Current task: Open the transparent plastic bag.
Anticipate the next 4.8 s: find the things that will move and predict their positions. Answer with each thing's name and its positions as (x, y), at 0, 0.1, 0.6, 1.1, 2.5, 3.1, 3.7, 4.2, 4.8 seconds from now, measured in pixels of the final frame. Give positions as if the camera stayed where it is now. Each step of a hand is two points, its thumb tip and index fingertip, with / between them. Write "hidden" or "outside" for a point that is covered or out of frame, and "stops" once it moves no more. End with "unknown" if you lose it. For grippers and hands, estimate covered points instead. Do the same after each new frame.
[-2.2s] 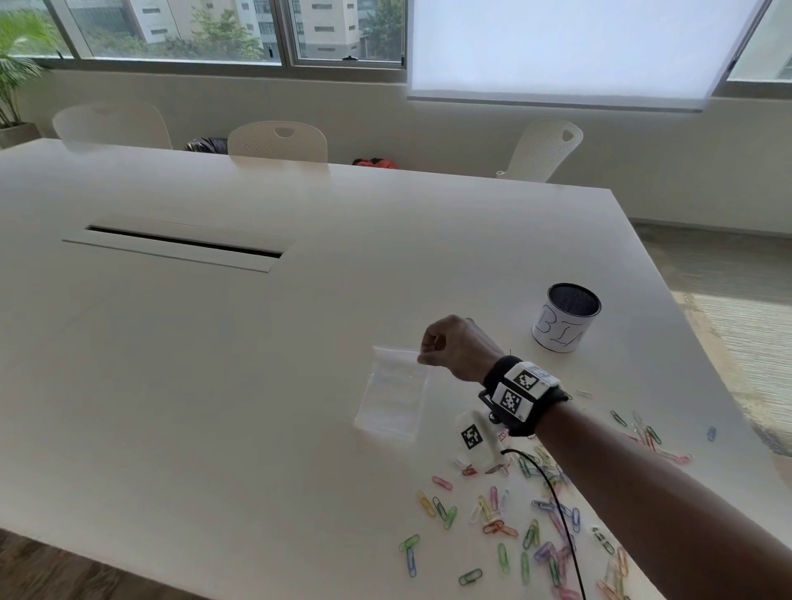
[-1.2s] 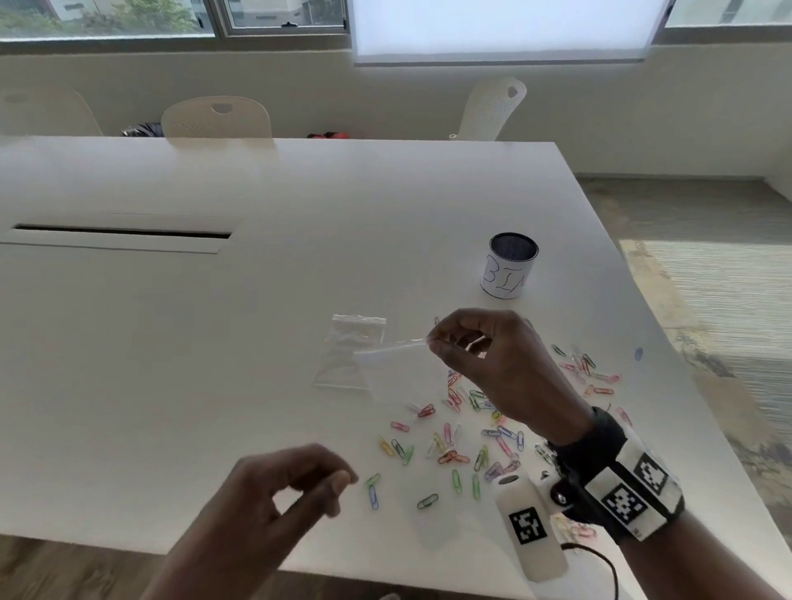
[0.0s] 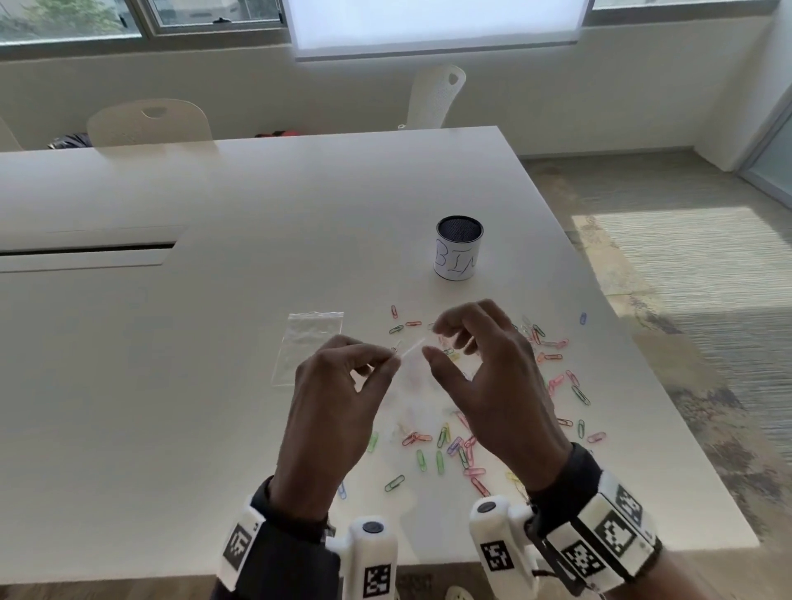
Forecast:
transparent plastic zip bag: (408, 377) (406, 367) (414, 357) (411, 345) (422, 348) (425, 358) (416, 350) (342, 344) (335, 342)
left hand: (397, 359)/(403, 357) (394, 352)/(400, 347) (418, 360)/(412, 352) (419, 351)/(412, 342) (413, 347)/(415, 350) (410, 355)/(409, 355) (396, 354)/(398, 346) (323, 346)/(327, 334) (320, 342)/(324, 334)
right hand: (428, 353)/(434, 342) (422, 360)/(428, 356) (405, 384)/(417, 356) (423, 363)/(420, 357) (428, 348)/(429, 351) (441, 345)/(449, 344) (429, 354)/(446, 344) (424, 320)/(419, 320) (420, 316)/(392, 314)

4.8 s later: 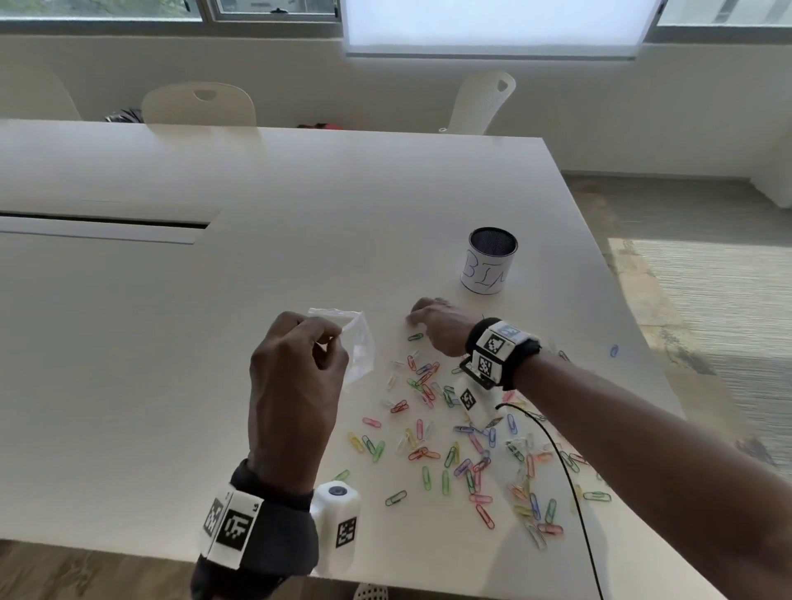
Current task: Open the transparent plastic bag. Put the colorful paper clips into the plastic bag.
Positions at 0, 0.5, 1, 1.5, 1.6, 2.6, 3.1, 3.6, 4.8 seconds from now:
transparent plastic zip bag: (353, 345) (351, 333) (370, 328) (392, 320) (396, 317) (370, 340) (377, 345) (385, 349) (323, 342)
colorful paper clips: (464, 427) (464, 427) (464, 427) (464, 427) (464, 427) (464, 427) (429, 376) (432, 331) (465, 423)
left hand: (337, 344)/(343, 336) (336, 326)/(341, 319) (360, 320)/(362, 317) (381, 313)/(376, 304) (401, 321)/(379, 283) (382, 366)/(374, 311) (390, 369)/(382, 319) (400, 374)/(389, 329) (340, 362)/(326, 328)
right hand: (441, 326)/(412, 321) (418, 397)/(400, 353) (396, 350)/(408, 354) (414, 318)/(416, 313) (416, 317)/(417, 312) (427, 379)/(413, 340) (424, 377)/(428, 389) (432, 338)/(430, 332) (421, 357)/(413, 353)

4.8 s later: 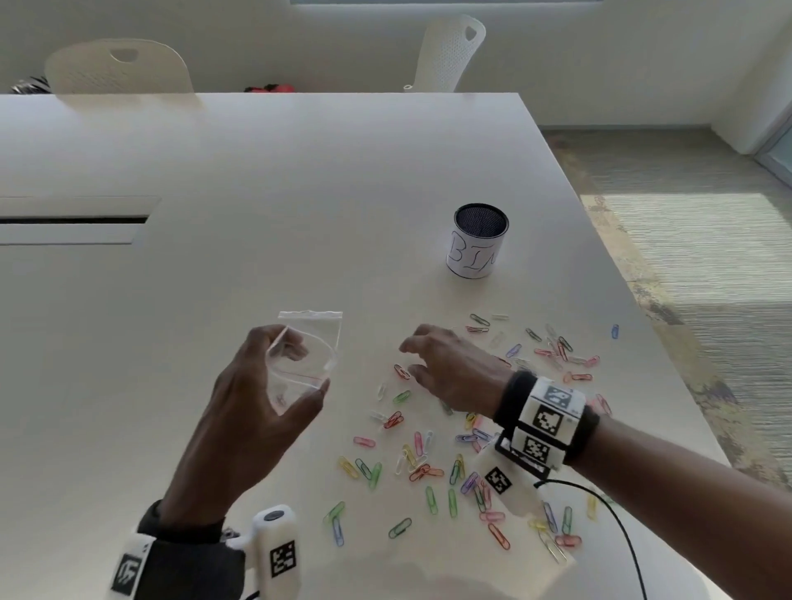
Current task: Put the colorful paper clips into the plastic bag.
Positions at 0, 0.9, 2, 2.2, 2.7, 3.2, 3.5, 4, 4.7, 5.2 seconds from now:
transparent plastic zip bag: (298, 369) (279, 428) (323, 429) (334, 425) (360, 415) (369, 413) (376, 416) (387, 388) (400, 379) (398, 383)
colorful paper clips: (468, 433) (421, 465) (409, 446) (412, 438) (426, 389) (377, 403) (490, 444) (490, 444) (460, 385) (451, 366)
left hand: (322, 390)/(300, 352) (303, 448)/(275, 406) (340, 457)/(317, 415) (350, 454)/(327, 411) (378, 442)/(355, 399) (391, 432)/(369, 382) (391, 436)/(374, 386) (401, 415)/(381, 370) (412, 409)/(391, 361) (413, 412)/(392, 364)
right hand: (413, 364)/(403, 357) (373, 452)/(377, 452) (409, 449)/(387, 433) (410, 434)/(402, 435) (428, 391)/(420, 375) (379, 405)/(365, 395) (375, 401)/(367, 395) (472, 329)/(468, 302) (457, 380)/(447, 375) (449, 365)/(444, 357)

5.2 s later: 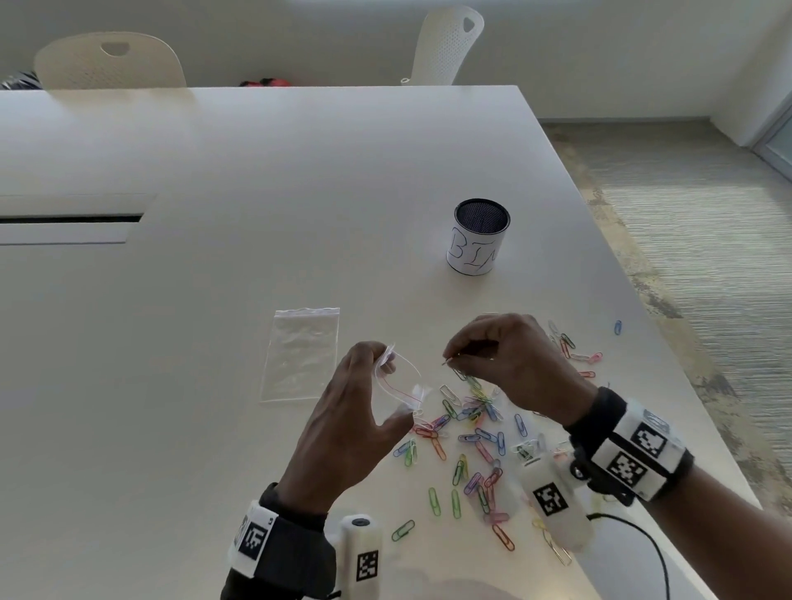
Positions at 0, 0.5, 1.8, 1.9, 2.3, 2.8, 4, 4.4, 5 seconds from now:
transparent plastic zip bag: (400, 384) (396, 388) (372, 416) (376, 418) (386, 421) (395, 421) (401, 417) (404, 416) (412, 414)
colorful paper clips: (455, 369) (395, 379) (444, 448) (445, 450) (452, 441) (436, 426) (476, 446) (478, 450) (478, 411)
left hand: (415, 413)/(393, 365) (408, 410)/(392, 362) (382, 444)/(363, 396) (386, 445)/(368, 397) (396, 449)/(379, 403) (403, 448)/(389, 404) (411, 443)/(395, 400) (412, 443)/(399, 401) (420, 444)/(407, 397)
right hand: (451, 364)/(446, 357) (405, 370)/(390, 363) (450, 455)/(421, 440) (448, 447)/(427, 443) (444, 430)/(437, 432) (429, 402)/(431, 392) (463, 462)/(443, 434) (479, 457)/(461, 448) (473, 411)/(466, 398)

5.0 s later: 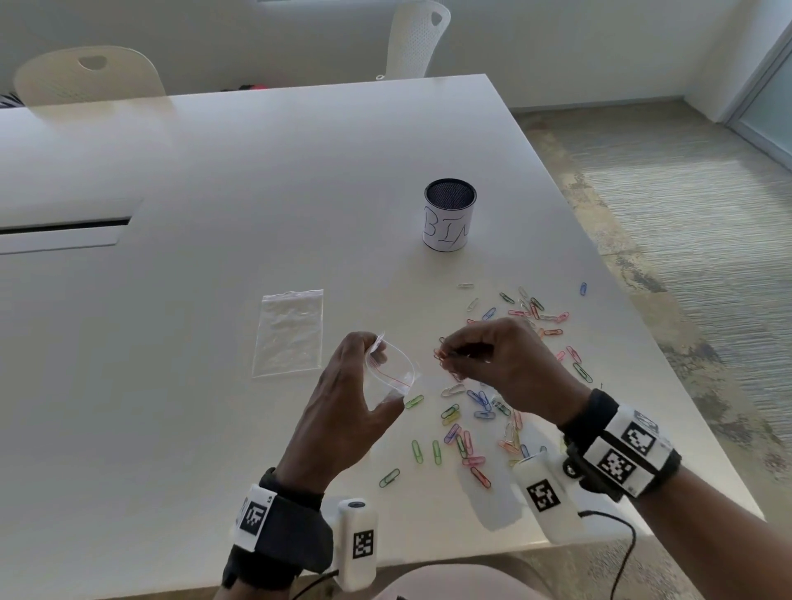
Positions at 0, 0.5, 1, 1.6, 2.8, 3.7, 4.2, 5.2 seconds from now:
transparent plastic zip bag: (390, 370) (384, 382) (361, 374) (332, 390) (364, 380) (390, 365) (399, 364) (409, 364)
colorful paper clips: (447, 360) (380, 372) (502, 389) (502, 389) (453, 411) (460, 410) (457, 359) (512, 382)
left hand: (399, 397)/(384, 355) (398, 395)/(386, 354) (377, 396)/(357, 355) (348, 409)/(326, 372) (377, 403)/(362, 363) (398, 391)/(386, 348) (408, 387)/(393, 343) (417, 388)/(404, 344)
right hand: (445, 364)/(439, 353) (383, 366)/(371, 359) (411, 362)/(406, 352) (405, 461)/(404, 456) (464, 438)/(456, 425) (468, 410)/(451, 414) (454, 356)/(452, 353) (518, 397)/(533, 347)

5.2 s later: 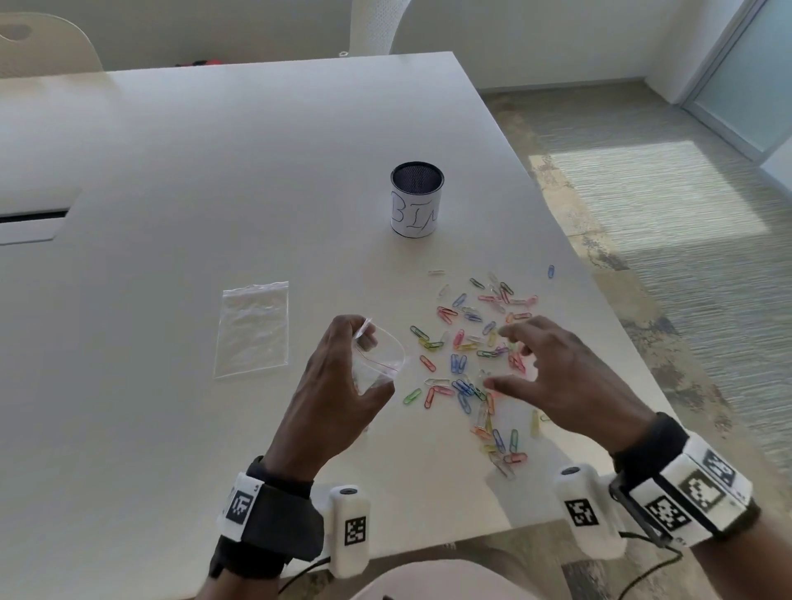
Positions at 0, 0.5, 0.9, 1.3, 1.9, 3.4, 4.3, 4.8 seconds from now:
transparent plastic zip bag: (377, 356) (380, 360) (379, 361) (379, 362) (388, 359) (394, 351) (388, 350) (382, 356)
colorful paper clips: (480, 365) (480, 365) (482, 387) (477, 387) (455, 378) (462, 358) stops
left hand: (387, 381)/(371, 337) (389, 382)/(375, 338) (385, 385)/(373, 342) (386, 387)/(374, 341) (392, 384)/(383, 342) (401, 375)/(390, 331) (396, 375)/(387, 337) (391, 382)/(381, 338)
right hand: (488, 384)/(502, 332) (502, 451)/(537, 388) (478, 424)/(501, 359) (487, 428)/(503, 356) (459, 389)/(444, 385) (470, 307)/(466, 297) (474, 318)/(447, 306) (450, 301)/(424, 288)

